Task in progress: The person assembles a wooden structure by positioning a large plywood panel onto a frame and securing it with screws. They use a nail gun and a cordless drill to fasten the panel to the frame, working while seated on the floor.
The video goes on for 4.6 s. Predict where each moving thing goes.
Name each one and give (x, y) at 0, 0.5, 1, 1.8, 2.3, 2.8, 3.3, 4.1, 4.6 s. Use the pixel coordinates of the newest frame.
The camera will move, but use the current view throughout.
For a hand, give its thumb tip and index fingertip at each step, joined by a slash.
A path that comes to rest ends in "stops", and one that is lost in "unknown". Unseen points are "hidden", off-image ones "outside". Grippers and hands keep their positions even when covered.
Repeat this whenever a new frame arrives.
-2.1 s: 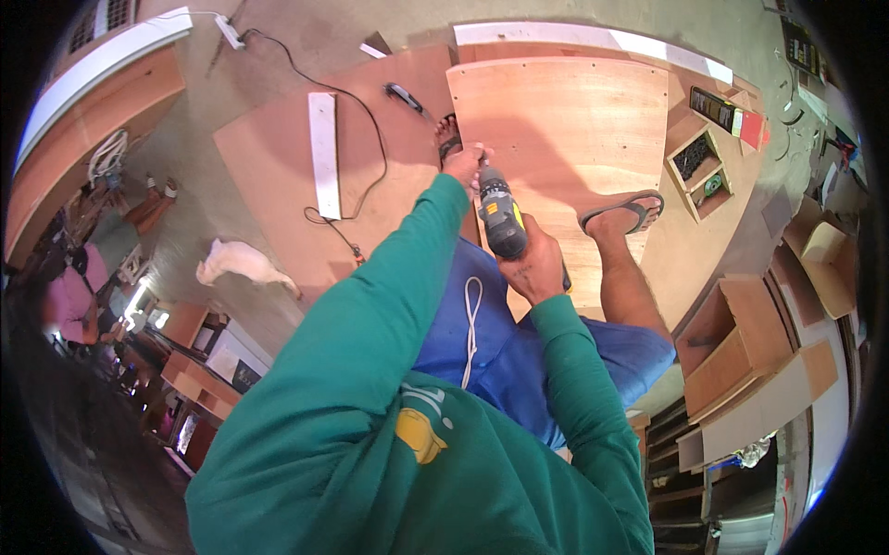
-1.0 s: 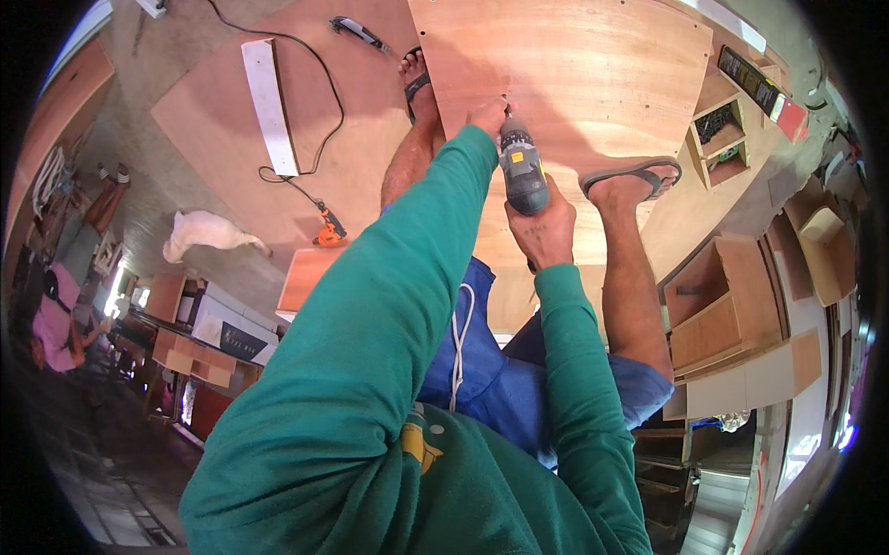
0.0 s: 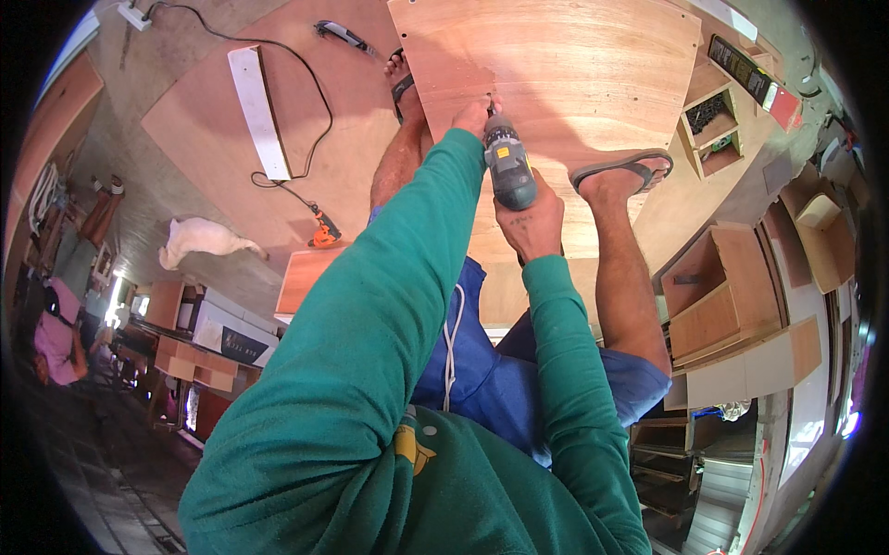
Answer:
left hand: (483, 94)/(494, 96) (487, 95)/(499, 99) (527, 161)/(516, 145) (529, 169)/(520, 169) (527, 167)/(520, 166) (524, 165)/(517, 165) (524, 163)/(517, 162) stops
right hand: (503, 193)/(514, 178) (496, 190)/(512, 183) (494, 184)/(507, 178) (488, 184)/(507, 175) stops

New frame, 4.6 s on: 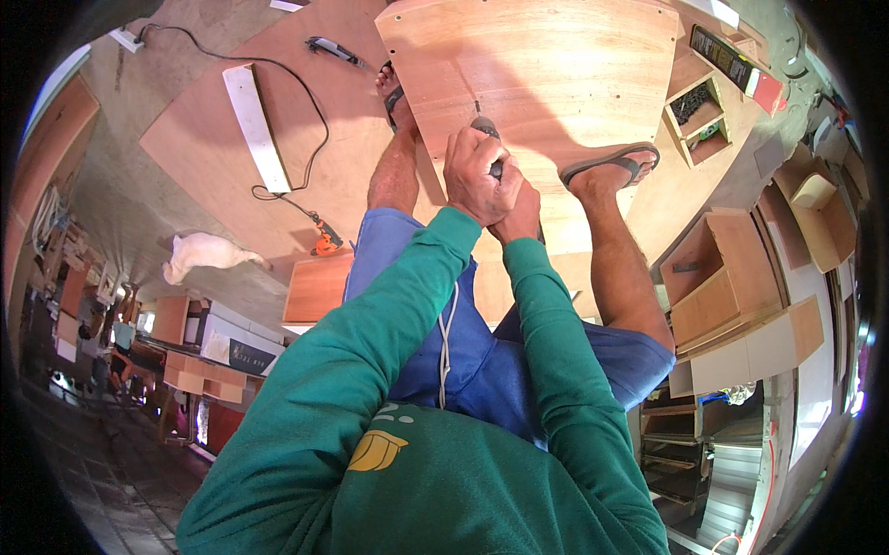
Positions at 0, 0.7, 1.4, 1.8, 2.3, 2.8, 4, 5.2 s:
grey and yellow cordless drill: (493, 155) (493, 153) (491, 149) (491, 147) (562, 187) (615, 188) (663, 210) (642, 184)
small black screw: hidden hidden hidden hidden hidden hidden (618, 50) (596, 72)
left hand: (511, 162)/(501, 162) (507, 158)/(500, 158) (503, 154)/(497, 154) (502, 149)/(496, 147) (457, 145)/(460, 141) (535, 72)/(538, 78) (615, 23)/(625, 41) (599, 58)/(599, 70)
right hand: (478, 188)/(496, 172) (477, 185)/(494, 169) (477, 180)/(494, 168) (484, 181)/(501, 162) (568, 236)/(590, 208) (609, 235)/(628, 208) (642, 237)/(669, 208) (627, 213)/(637, 199)

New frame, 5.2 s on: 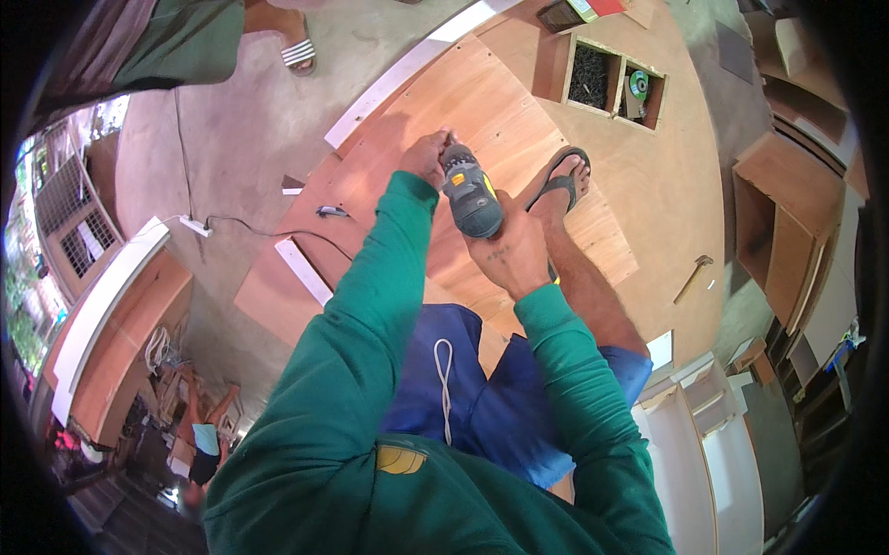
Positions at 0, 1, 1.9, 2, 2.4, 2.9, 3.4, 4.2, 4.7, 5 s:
grey and yellow cordless drill: (471, 194) (513, 186) (512, 184) (511, 185) (511, 185) (519, 167) (516, 171) (507, 173) (505, 165) (505, 165)
small black screw: (450, 136) (498, 150) (500, 150) (499, 150) (497, 149) (501, 144) (497, 146) (499, 131) stops
left hand: (444, 125)/(450, 133) (491, 143)/(500, 148) (502, 145)/(501, 148) (501, 146)/(501, 148) (503, 152)/(499, 151) (496, 141)/(500, 144) (496, 144)/(495, 141) (481, 134)/(492, 143) (496, 144)/(489, 145) (497, 148)/(490, 147)
right hand: (470, 225)/(484, 208) (502, 207)/(515, 201) (505, 203)/(520, 196) (504, 204)/(519, 197) (501, 204)/(517, 198) (506, 189)/(516, 188) (506, 190)/(518, 190) (500, 191)/(516, 188) (493, 196)/(509, 192) (493, 196)/(510, 192)

